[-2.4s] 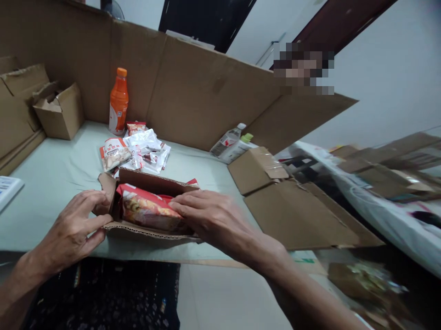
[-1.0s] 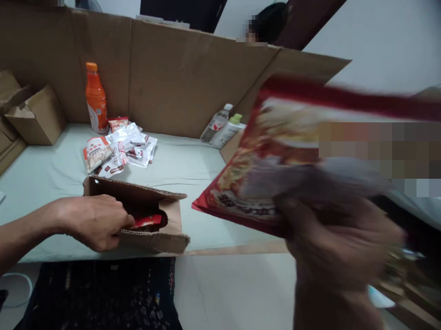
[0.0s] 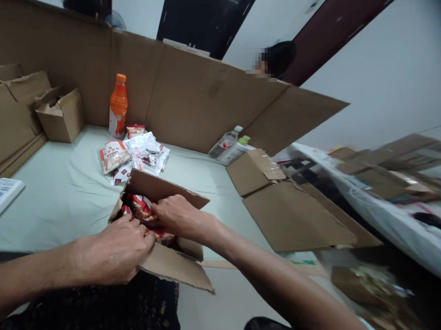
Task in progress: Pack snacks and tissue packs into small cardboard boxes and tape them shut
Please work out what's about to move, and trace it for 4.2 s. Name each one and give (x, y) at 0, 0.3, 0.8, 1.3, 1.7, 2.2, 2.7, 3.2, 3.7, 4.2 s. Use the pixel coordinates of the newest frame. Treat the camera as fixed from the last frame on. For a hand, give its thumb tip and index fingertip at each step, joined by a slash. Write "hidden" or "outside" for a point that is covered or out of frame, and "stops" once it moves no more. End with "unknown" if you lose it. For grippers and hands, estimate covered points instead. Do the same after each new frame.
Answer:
small taped cardboard box: (162, 234) (159, 229) (154, 222) (160, 220) (161, 211) (235, 166) (234, 170) stops
small cardboard box with torn flaps: (62, 115) (62, 115) (62, 115) (62, 115) (62, 115) (62, 115) (62, 115) (67, 115) (57, 105) (151, 213)
red noodle packet: (142, 207) (139, 209) (158, 213) hidden hidden hidden hidden hidden hidden hidden
left hand: (136, 256)/(150, 241) (136, 261)/(154, 249) (115, 225)/(120, 190) (124, 211)/(140, 199) (128, 207)/(138, 187) (129, 211)/(135, 202) (91, 164)/(86, 150) (72, 125)/(34, 110) (46, 130)/(16, 109) (112, 227)/(116, 180)
right hand: (155, 219)/(156, 215) (153, 229)/(139, 214) (197, 233)/(185, 229) (187, 265)/(176, 219) (197, 242)/(186, 207) (245, 169)/(248, 165) (163, 211)/(162, 200) (158, 215)/(156, 198) (155, 213)/(154, 201) (237, 207)/(215, 188)

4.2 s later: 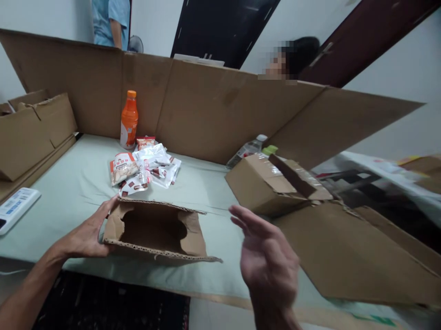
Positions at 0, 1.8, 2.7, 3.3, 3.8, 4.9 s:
small cardboard box with torn flaps: (155, 232) (141, 217) (146, 219) (144, 235) (146, 219) (162, 227)
orange and white snack bag: (123, 168) (123, 168) (123, 168) (123, 168) (123, 168) (223, 276)
white pouch with brown squares: (135, 184) (184, 202) (160, 225) (140, 244) (143, 239) (143, 239)
left hand: (115, 243)/(120, 195) (109, 241)/(118, 249) (114, 238)/(122, 247) (108, 252)/(116, 255) (120, 249)/(123, 251) (110, 238)/(125, 241)
right hand: (255, 237)/(229, 210) (198, 219)/(204, 228) unknown

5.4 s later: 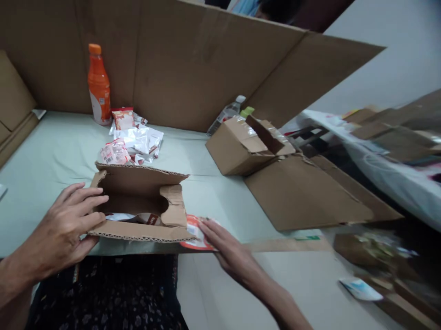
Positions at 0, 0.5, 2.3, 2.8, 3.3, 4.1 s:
small cardboard box with torn flaps: (139, 205) (119, 213) (143, 229) (148, 233) (143, 218) (136, 198)
orange and white snack bag: (198, 234) (158, 193) hidden hidden hidden (121, 207)
pink snack packet: (115, 153) (115, 153) (236, 170) (181, 198) (133, 202) (137, 198)
left hand: (92, 226)/(104, 225) (89, 229)/(102, 226) (131, 223)/(139, 197) (125, 228)/(125, 221) unknown
right hand: (215, 243)/(197, 225) (184, 198)/(166, 188) (230, 184)/(224, 202) (212, 200)/(189, 205) (154, 206)/(153, 210) (177, 175)/(169, 177)

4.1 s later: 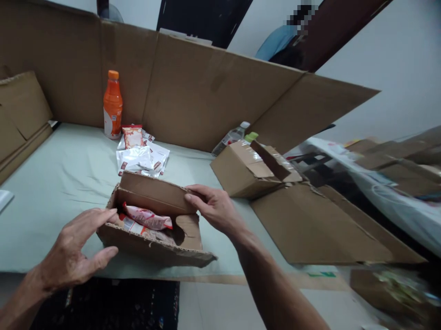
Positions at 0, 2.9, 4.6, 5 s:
small cardboard box with torn flaps: (155, 223) (287, 221) stops
small brown cardboard box: (10, 124) (114, 201) (136, 192) (135, 213)
red and white snack packet: (132, 137) (132, 137) (145, 122) (225, 105)
left hand: (109, 239)/(116, 211) (69, 212)/(76, 200) (85, 224)/(97, 218) (95, 229)/(104, 225)
right hand: (187, 195)/(179, 196) (172, 225)/(162, 199) (141, 130)/(144, 125) (202, 155)/(214, 141)

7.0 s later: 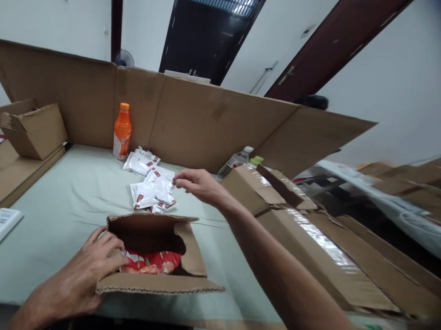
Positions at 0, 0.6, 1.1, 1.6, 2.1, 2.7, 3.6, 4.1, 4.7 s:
small brown cardboard box: (155, 255) (151, 252) (144, 244) (149, 242) (153, 249) (152, 244) (159, 246) (157, 250) (157, 244)
white pouch with brown squares: (152, 193) (168, 201) (179, 203) (201, 216) (189, 219) (142, 240) (150, 246) stops
white pouch with brown squares: (157, 207) (157, 207) (157, 207) (157, 207) (157, 207) (157, 207) (174, 206) (164, 224) (148, 237)
left hand: (112, 281)/(131, 271) (116, 274)/(134, 265) (113, 268)/(131, 260) (113, 263)/(131, 260) (119, 270)/(126, 270) (112, 272)/(129, 256) (111, 273)/(138, 256) (113, 273)/(133, 260) (114, 269)/(124, 246)
right hand: (173, 185)/(172, 189) (179, 199)/(181, 200) (172, 201)/(173, 193) (195, 206)/(198, 205) (200, 223)/(212, 229) (153, 243)/(146, 243) (182, 215)/(182, 213) (198, 236)/(185, 244) (180, 232)/(163, 230)

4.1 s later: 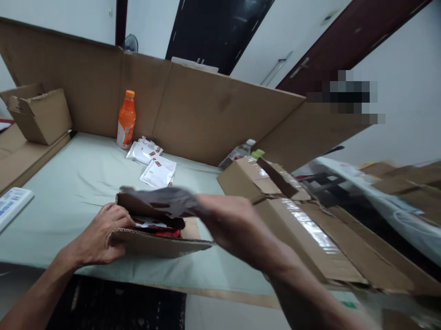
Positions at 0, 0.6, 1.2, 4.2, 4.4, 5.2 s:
small brown cardboard box: (157, 229) (158, 223) (154, 226) (228, 178) stops
small cardboard box with barcode: (41, 115) (41, 115) (41, 115) (153, 220) (153, 219) (146, 215)
white pouch with brown squares: (165, 201) (149, 216) (149, 216) hidden hidden hidden
left hand: (118, 243)/(136, 233) (119, 239)/(129, 218) (125, 222)/(127, 196) (114, 235)/(115, 184) (115, 235)/(115, 183) (110, 233)/(105, 186)
right hand: (196, 209)/(184, 215) (180, 207)/(164, 205) (190, 215)/(177, 196) (171, 170)/(174, 169) (167, 165)/(169, 165) unknown

